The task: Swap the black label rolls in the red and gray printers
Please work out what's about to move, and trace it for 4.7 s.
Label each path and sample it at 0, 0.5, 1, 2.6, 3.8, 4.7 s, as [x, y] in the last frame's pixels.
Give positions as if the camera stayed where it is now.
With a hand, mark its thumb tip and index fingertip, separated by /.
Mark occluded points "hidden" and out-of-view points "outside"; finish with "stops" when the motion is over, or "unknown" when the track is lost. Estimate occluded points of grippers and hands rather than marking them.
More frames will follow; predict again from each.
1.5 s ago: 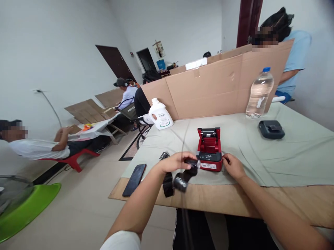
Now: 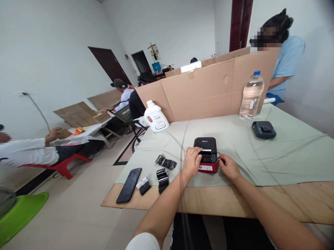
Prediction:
red label printer: [206, 155] [206, 155] [206, 155] [163, 134] stops
dark gray label printer: [264, 130] [264, 130] [264, 130] [264, 130] [264, 130] [206, 156]
left hand: [200, 154]/[204, 149] [198, 156]/[201, 150] [197, 157]/[201, 152] [152, 133]/[155, 133] [198, 156]/[200, 156] [196, 153]/[194, 147]
right hand: [219, 159]/[218, 160] [221, 162]/[217, 149] [220, 161]/[215, 150] [215, 163]/[210, 160] [241, 135]/[247, 129] [204, 166]/[205, 152]

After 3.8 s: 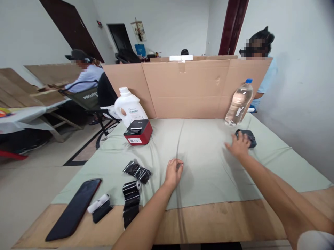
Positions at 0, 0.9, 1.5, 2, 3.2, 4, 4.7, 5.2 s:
dark gray label printer: [247, 138] [190, 165] [192, 171] [194, 171] [195, 174] [194, 174] [197, 173] [197, 172]
black label roll: hidden hidden hidden hidden [192, 170] [192, 170] [191, 167] [177, 170]
left hand: [181, 165]/[183, 165] [179, 165]/[177, 154] [190, 179]/[182, 153] [182, 171]/[184, 154] [184, 170]/[186, 158] [180, 166]/[184, 161] [180, 166]/[184, 161] unknown
right hand: [226, 143]/[232, 137] [188, 180]/[190, 163] [190, 170]/[197, 155] [192, 168]/[197, 154] [198, 164]/[196, 156] [192, 166]/[191, 163] [192, 169]/[194, 166] [177, 167]/[181, 163]

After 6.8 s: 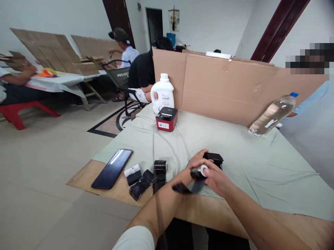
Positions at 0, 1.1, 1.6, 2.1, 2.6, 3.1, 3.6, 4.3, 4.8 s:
red label printer: [167, 119] [167, 119] [167, 119] [167, 119] [167, 119] [167, 119] [167, 119] [167, 119] [176, 122]
dark gray label printer: [213, 162] [212, 171] [214, 171] [215, 174] [215, 161] [262, 146] [266, 147] stops
black label roll: [197, 174] [214, 170] hidden hidden hidden hidden hidden hidden hidden
left hand: [210, 160]/[208, 150] [204, 152]/[207, 154] [213, 163]/[209, 154] [215, 169]/[214, 155] [208, 154]/[202, 148] [206, 162]/[207, 161] [206, 162]/[207, 161] [186, 123]/[181, 118] [181, 122]/[171, 116]
right hand: [208, 173]/[199, 170] [228, 160]/[223, 159] [222, 164]/[220, 159] [220, 166]/[221, 158] [225, 161]/[221, 156] [270, 145]/[268, 145] [243, 154]/[242, 152] [212, 167]/[208, 168] [213, 166]/[209, 167]

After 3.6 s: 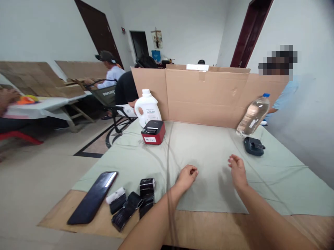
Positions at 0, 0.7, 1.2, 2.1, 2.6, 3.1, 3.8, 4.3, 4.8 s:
red label printer: [153, 133] [153, 133] [162, 135] [205, 175] stops
black label roll: hidden hidden hidden hidden hidden [206, 172] [207, 173] [148, 168] [147, 170]
left hand: [196, 172]/[198, 171] [171, 135]/[166, 130] [167, 134]/[157, 129] [196, 176]/[194, 163] [195, 181]/[190, 159] [198, 170]/[195, 159] [211, 174]/[207, 168] [159, 166]/[155, 163] [142, 179]/[149, 168]
right hand: [231, 158]/[230, 155] [201, 177]/[198, 178] [203, 176]/[199, 177] [223, 165]/[215, 159] [221, 168]/[217, 159] unknown

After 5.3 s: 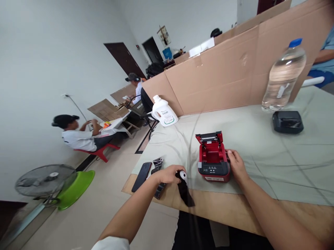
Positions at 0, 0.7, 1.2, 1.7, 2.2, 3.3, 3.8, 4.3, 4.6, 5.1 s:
red label printer: [213, 161] [214, 163] [214, 162] [214, 162] [214, 161] [212, 158] [212, 157] [213, 160] [212, 163] [179, 132]
black label roll: [182, 179] [216, 156] [214, 158] [212, 160] [213, 158] hidden hidden hidden hidden hidden
left hand: [178, 182]/[186, 176] [214, 161]/[218, 152] [206, 159]/[218, 154] [206, 158]/[217, 156] [205, 155]/[215, 154] [207, 166]/[210, 156] [204, 164]/[208, 158] [201, 168]/[199, 157] [201, 175]/[202, 163] [169, 134]/[174, 134]
right hand: [229, 150]/[224, 151] [229, 149]/[224, 151] [226, 156]/[221, 154] [215, 177]/[212, 164] [214, 176]/[213, 163] [209, 175]/[213, 161] [209, 173]/[213, 161] [228, 152]/[224, 150] [228, 156]/[224, 151] [212, 165]/[211, 161]

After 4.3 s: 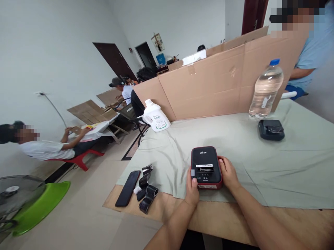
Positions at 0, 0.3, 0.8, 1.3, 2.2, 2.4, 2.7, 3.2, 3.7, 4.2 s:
red label printer: [206, 167] [205, 170] [172, 138] [161, 136] stops
dark gray label printer: [271, 130] [271, 130] [271, 130] [271, 130] [269, 126] [269, 127] [245, 135] [200, 162] [207, 168] [207, 168]
left hand: [194, 177]/[192, 165] [195, 184]/[195, 171] [161, 141]/[166, 140] [149, 137]/[152, 136] [191, 157]/[193, 159] [192, 157]/[193, 159] [194, 158]/[195, 159] [198, 168]/[188, 150] [198, 167]/[198, 152] [198, 164]/[198, 153]
right hand: [220, 159]/[216, 157] [221, 163]/[216, 158] [205, 173]/[204, 168] [204, 177]/[203, 172] [250, 133]/[258, 124] [260, 131]/[280, 124] [242, 139]/[253, 130] [203, 172]/[206, 159] [203, 167]/[213, 153] [204, 167]/[212, 152]

